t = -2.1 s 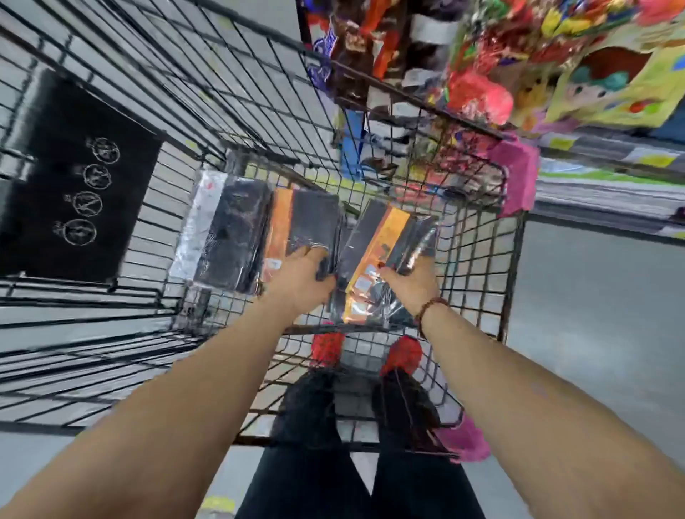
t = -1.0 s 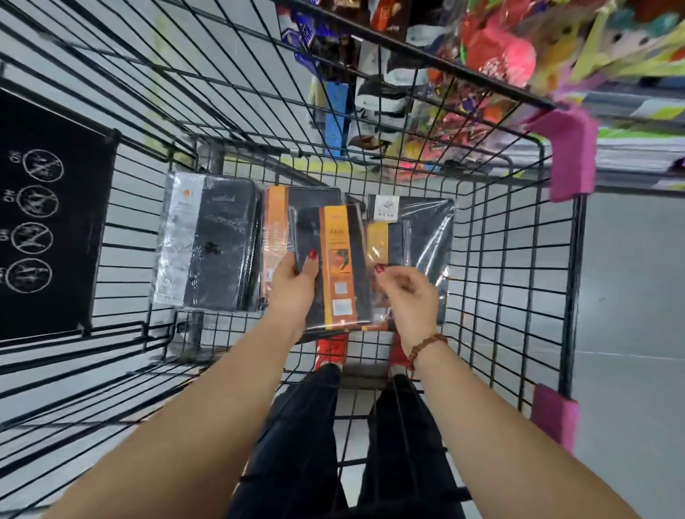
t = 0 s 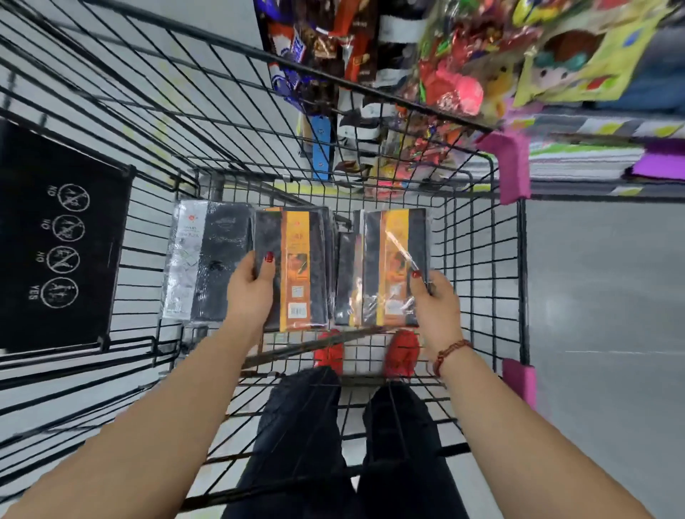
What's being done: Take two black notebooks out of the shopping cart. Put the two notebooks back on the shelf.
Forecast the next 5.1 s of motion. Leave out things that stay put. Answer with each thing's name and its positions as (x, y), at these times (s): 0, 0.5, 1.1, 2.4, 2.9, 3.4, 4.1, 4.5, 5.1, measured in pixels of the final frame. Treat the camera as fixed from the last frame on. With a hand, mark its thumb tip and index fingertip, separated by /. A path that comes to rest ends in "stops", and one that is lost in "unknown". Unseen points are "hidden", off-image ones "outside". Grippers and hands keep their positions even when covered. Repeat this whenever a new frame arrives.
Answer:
small black notebook with yellow-orange band: (291, 269) (452, 170) outside outside outside outside outside outside outside
small black notebook with yellow-orange band: (395, 268) outside outside outside outside outside outside outside outside
left hand: (268, 258)/(274, 253) (457, 114)/(434, 41) outside outside outside outside outside outside outside
right hand: (413, 277)/(410, 285) outside outside outside outside outside outside outside outside

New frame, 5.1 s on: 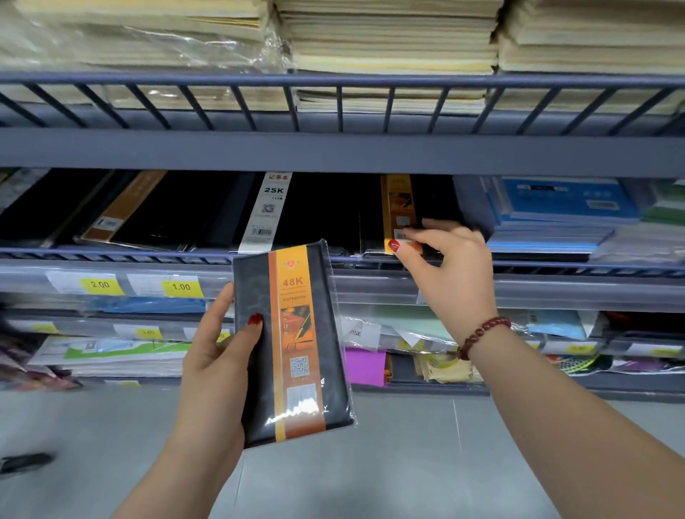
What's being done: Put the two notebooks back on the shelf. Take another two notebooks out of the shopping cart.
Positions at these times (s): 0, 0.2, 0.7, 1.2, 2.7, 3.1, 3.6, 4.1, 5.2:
small black notebook with yellow-orange band: (292, 342) (295, 334) (327, 292) (402, 239) (428, 212) (428, 212) hidden hidden hidden
left hand: (259, 318)/(247, 276) (261, 308)/(249, 268) (294, 265)/(278, 226) (391, 307)/(376, 248) (275, 317)/(262, 223) outside unknown
right hand: (397, 243)/(403, 231) (394, 240)/(401, 230) (384, 299)/(386, 260) (426, 281)/(440, 243) (379, 319)/(369, 233) outside unknown

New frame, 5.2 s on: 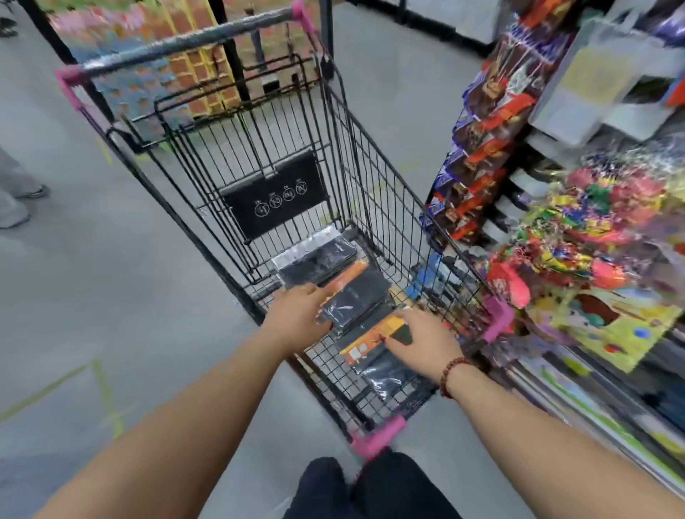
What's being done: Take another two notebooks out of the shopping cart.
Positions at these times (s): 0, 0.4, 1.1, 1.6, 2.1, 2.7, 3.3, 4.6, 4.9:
small black notebook with yellow-orange band: (372, 338) (372, 338) (372, 338) (371, 335) (378, 315) (360, 305) (355, 306) (447, 329) (573, 518)
large black notebook with white 25K band: (390, 362) (390, 362) (390, 362) (390, 362) (390, 362) (394, 348) (388, 344) (553, 481) outside
left hand: (332, 320)/(333, 287) (345, 305)/(345, 280) (359, 302)/(364, 292) (362, 305)/(368, 295) (379, 301)/(380, 305) (364, 291)/(354, 298) (360, 294)/(355, 301) (456, 302)/(450, 313) (586, 482)/(558, 495)
right hand: (385, 333)/(391, 308) (390, 326)/(402, 320) (391, 339)/(398, 347) (387, 328)/(390, 336) (398, 314)/(398, 316) (401, 335)/(411, 351) (402, 341)/(404, 353) outside outside

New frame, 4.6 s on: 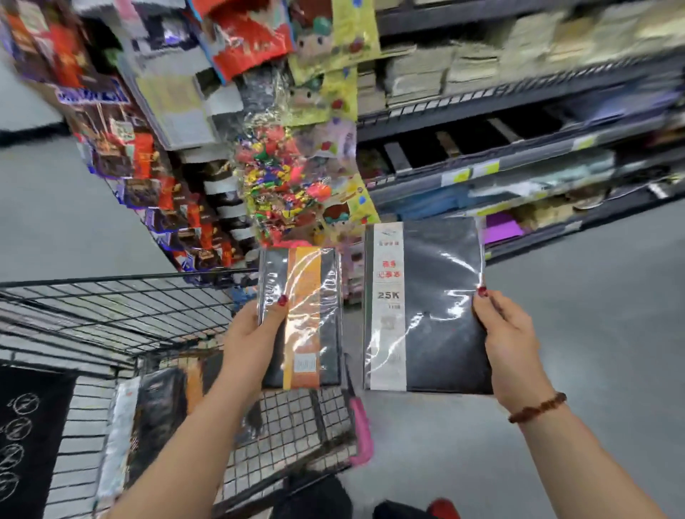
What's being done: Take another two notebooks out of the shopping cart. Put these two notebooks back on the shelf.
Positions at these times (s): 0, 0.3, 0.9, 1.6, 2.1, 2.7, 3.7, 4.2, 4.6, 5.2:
small black notebook with yellow-orange band: (301, 317) (457, 306) (541, 224) (526, 148) (544, 145) (529, 161) (523, 165) (541, 157) (556, 141) (588, 118)
large black notebook with white 25K band: (427, 305) (637, 318) outside (613, 143) (578, 130) (560, 128) (533, 122) (532, 122) (543, 119) (543, 119)
left hand: (283, 296)/(290, 306) (432, 285)/(435, 307) (522, 210)/(523, 218) (510, 142)/(511, 150) (523, 149)/(528, 152) (508, 166)/(514, 168) (501, 168)/(504, 170) (516, 162)/(522, 167) (536, 142)/(534, 150) (579, 134)/(557, 121)
right hand: (471, 291)/(461, 308) (680, 306)/(650, 321) outside (635, 144)/(621, 150) (592, 122)/(579, 132) (578, 122)/(560, 126) (537, 137)/(537, 127) (537, 137)/(533, 130) (570, 150)/(563, 138) (592, 125)/(584, 116)

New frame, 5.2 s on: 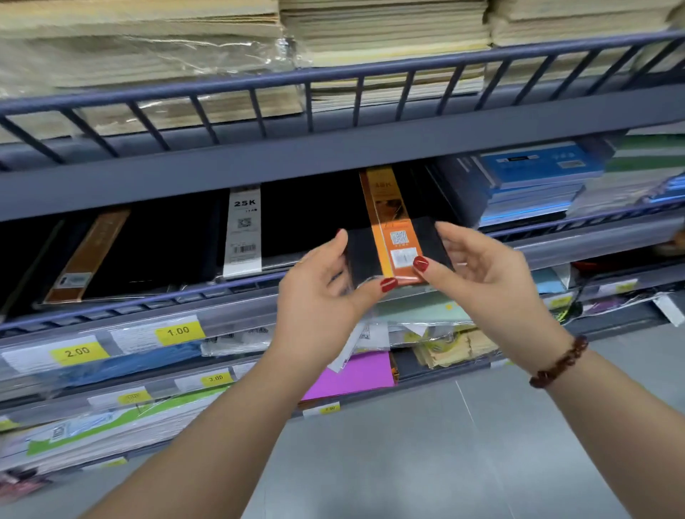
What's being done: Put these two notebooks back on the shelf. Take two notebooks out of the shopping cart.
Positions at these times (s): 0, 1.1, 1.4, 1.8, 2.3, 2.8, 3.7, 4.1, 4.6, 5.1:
small black notebook with yellow-orange band: (396, 251) (414, 203) (416, 193) (416, 193) hidden hidden hidden hidden hidden hidden
left hand: (384, 287)/(346, 229) (371, 245)/(364, 213) (326, 287)/(314, 228) outside unknown
right hand: (416, 268)/(428, 222) (416, 244)/(430, 199) (392, 258)/(407, 206) outside/(19, 311) unknown

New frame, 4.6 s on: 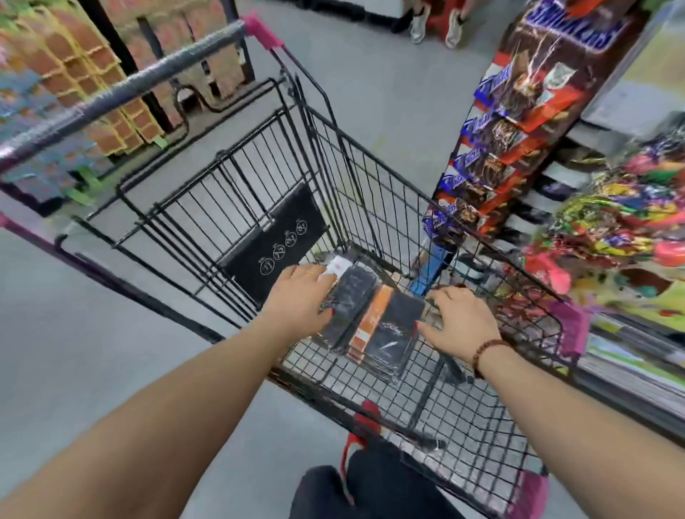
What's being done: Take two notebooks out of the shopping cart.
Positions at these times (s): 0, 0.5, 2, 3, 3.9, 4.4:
black notebook with orange-brown band: (385, 330) (385, 330) (374, 305) (333, 302) (418, 277) (618, 433)
black notebook with orange-brown band: hidden hidden (407, 306) (394, 339) (518, 349) outside
left hand: (333, 307)/(334, 271) (355, 287)/(360, 267) (368, 297)/(366, 292) (332, 287)/(324, 287) (411, 246)/(408, 236) (620, 392)/(623, 368)
right hand: (414, 321)/(428, 298) (411, 318)/(429, 303) (384, 305)/(387, 312) (394, 340)/(407, 352) (559, 373)/(542, 383) outside

